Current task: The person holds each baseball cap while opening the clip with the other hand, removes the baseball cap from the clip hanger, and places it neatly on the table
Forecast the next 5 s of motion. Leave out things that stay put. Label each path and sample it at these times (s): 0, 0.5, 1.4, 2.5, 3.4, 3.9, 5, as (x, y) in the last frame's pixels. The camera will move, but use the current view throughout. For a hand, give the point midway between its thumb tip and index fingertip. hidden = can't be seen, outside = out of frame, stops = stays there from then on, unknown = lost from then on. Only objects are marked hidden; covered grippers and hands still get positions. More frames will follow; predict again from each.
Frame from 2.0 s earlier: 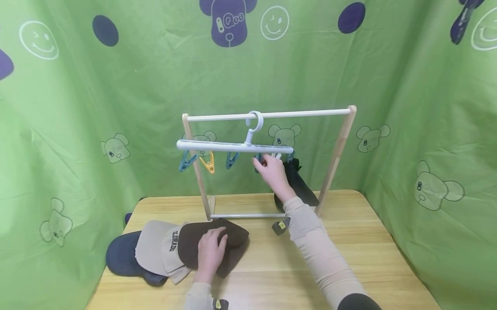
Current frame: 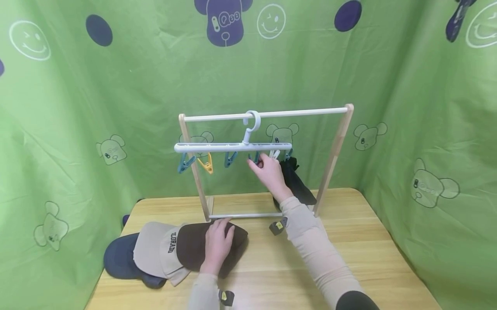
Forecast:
black baseball cap: (294, 185) (294, 185) (294, 185) (294, 185) (294, 185) (284, 189) (282, 192)
left hand: (245, 220) (250, 215) (262, 203) (274, 188) (281, 182) (281, 183) (287, 181)
right hand: (265, 164) (268, 167) (293, 166) (302, 157) (296, 156) (297, 156) (291, 155)

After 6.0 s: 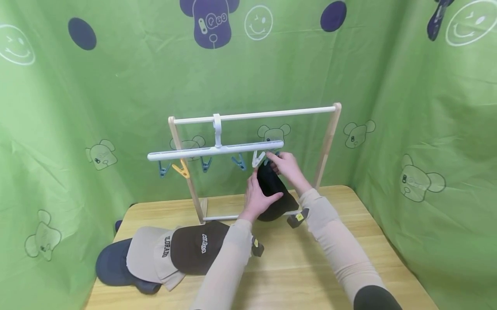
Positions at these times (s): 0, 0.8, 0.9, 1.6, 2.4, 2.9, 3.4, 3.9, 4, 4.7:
black baseball cap: (273, 193) (263, 195) (262, 195) (258, 195) stops
left hand: (281, 179) (275, 179) (274, 180) (270, 181) stops

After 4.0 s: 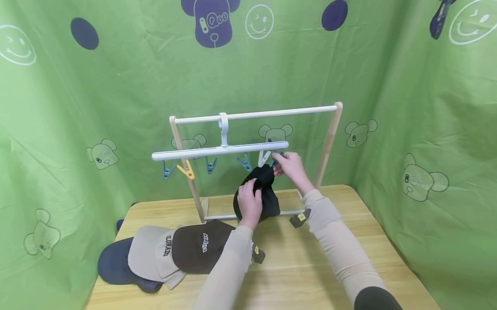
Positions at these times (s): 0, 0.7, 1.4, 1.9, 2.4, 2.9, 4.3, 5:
black baseball cap: (258, 194) (258, 194) (256, 196) (256, 200) (254, 201) (253, 203) (250, 212) (247, 217)
pale blue clip hanger: (221, 152) (223, 152) (229, 152) (234, 151) (240, 150) (248, 149) (264, 147) (265, 146)
left hand: (270, 182) (270, 183) (268, 186) (268, 189) (266, 191) (265, 194) (267, 200) (266, 205)
right hand: (285, 158) (287, 157) (292, 157) (296, 158) (302, 158) (309, 160) (322, 162) (322, 163)

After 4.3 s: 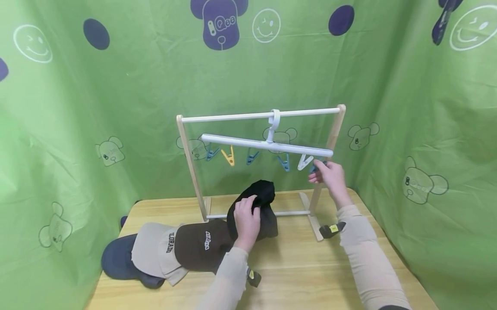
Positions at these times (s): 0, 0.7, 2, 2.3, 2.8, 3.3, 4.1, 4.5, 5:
black baseball cap: (252, 211) (249, 216) (246, 226) (246, 229) (246, 234) (246, 235) (247, 238) stops
left hand: (269, 199) (269, 204) (269, 213) (270, 215) (271, 219) (272, 221) (273, 224) (273, 227) (275, 228)

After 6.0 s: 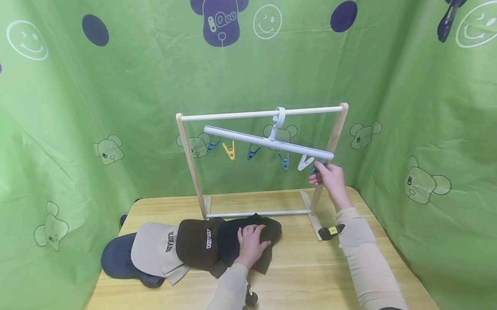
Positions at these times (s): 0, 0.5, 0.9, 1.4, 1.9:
left hand: (279, 231) (280, 233) (279, 232) (276, 228) (270, 225)

